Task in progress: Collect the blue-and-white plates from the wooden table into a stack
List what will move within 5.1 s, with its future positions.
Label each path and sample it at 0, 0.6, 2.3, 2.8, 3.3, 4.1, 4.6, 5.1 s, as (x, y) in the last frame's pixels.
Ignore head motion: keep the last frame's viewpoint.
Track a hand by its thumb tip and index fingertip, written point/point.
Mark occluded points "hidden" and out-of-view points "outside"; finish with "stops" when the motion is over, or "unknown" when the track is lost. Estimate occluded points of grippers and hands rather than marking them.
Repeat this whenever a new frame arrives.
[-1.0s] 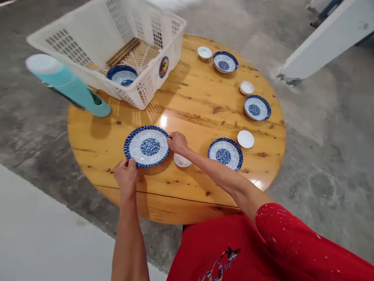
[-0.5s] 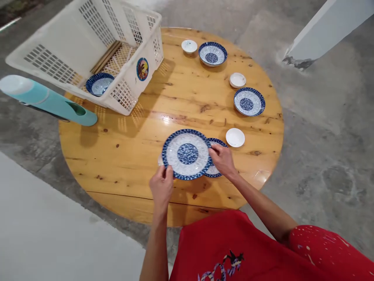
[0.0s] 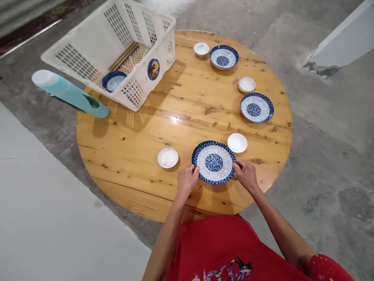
blue-and-white patterned plate: (214, 162) (211, 160) (263, 211) (291, 206) (352, 184) (296, 116) (270, 102) (256, 105)
left hand: (197, 167)/(196, 176) (195, 165)/(192, 172) (249, 206)/(244, 209) (278, 197)/(272, 202) (332, 178)/(328, 184) (283, 122)/(282, 127) (257, 112)/(258, 117) (249, 113)/(246, 119)
right hand: (234, 164)/(232, 168) (229, 161)/(230, 163) (285, 221)/(279, 225) (312, 220)/(299, 221) (370, 191)/(358, 196) (313, 111)/(315, 117) (283, 96)/(288, 100) (267, 99)/(267, 101)

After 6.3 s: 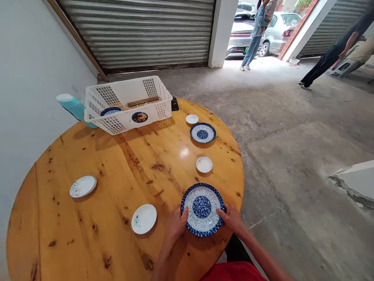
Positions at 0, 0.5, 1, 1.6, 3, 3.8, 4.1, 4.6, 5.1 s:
blue-and-white patterned plate: (202, 209) (268, 213) (310, 194) (271, 141) (204, 133) (203, 134) (203, 132) (209, 129) (220, 122)
left hand: (186, 208)/(187, 213) (249, 206)/(248, 211) (291, 189)/(290, 194) (257, 142)/(256, 147) (201, 139)/(203, 145) (200, 139)/(199, 147) (200, 136)/(200, 141) (207, 130)/(206, 136) (219, 122)/(215, 129)
right hand: (218, 209)/(220, 215) (286, 217)/(286, 225) (326, 199)/(329, 208) (281, 141)/(286, 147) (206, 123)/(207, 124) unknown

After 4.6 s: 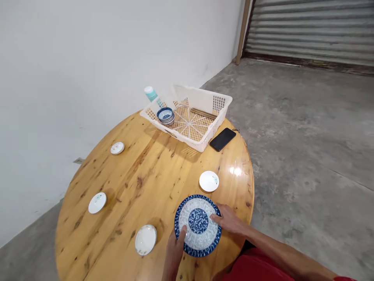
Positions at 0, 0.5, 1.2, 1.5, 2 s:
blue-and-white patterned plate: (198, 224) (210, 249) (252, 239) (285, 207) (272, 167)
left hand: (186, 226)/(186, 223) (194, 252)/(194, 240) (238, 238)/(230, 227) (277, 205)/(264, 204) (262, 170)/(255, 173)
right hand: (213, 216)/(213, 216) (229, 240)/(229, 238) (276, 237)/(276, 236) (305, 200)/(300, 199) (285, 156)/(284, 160)

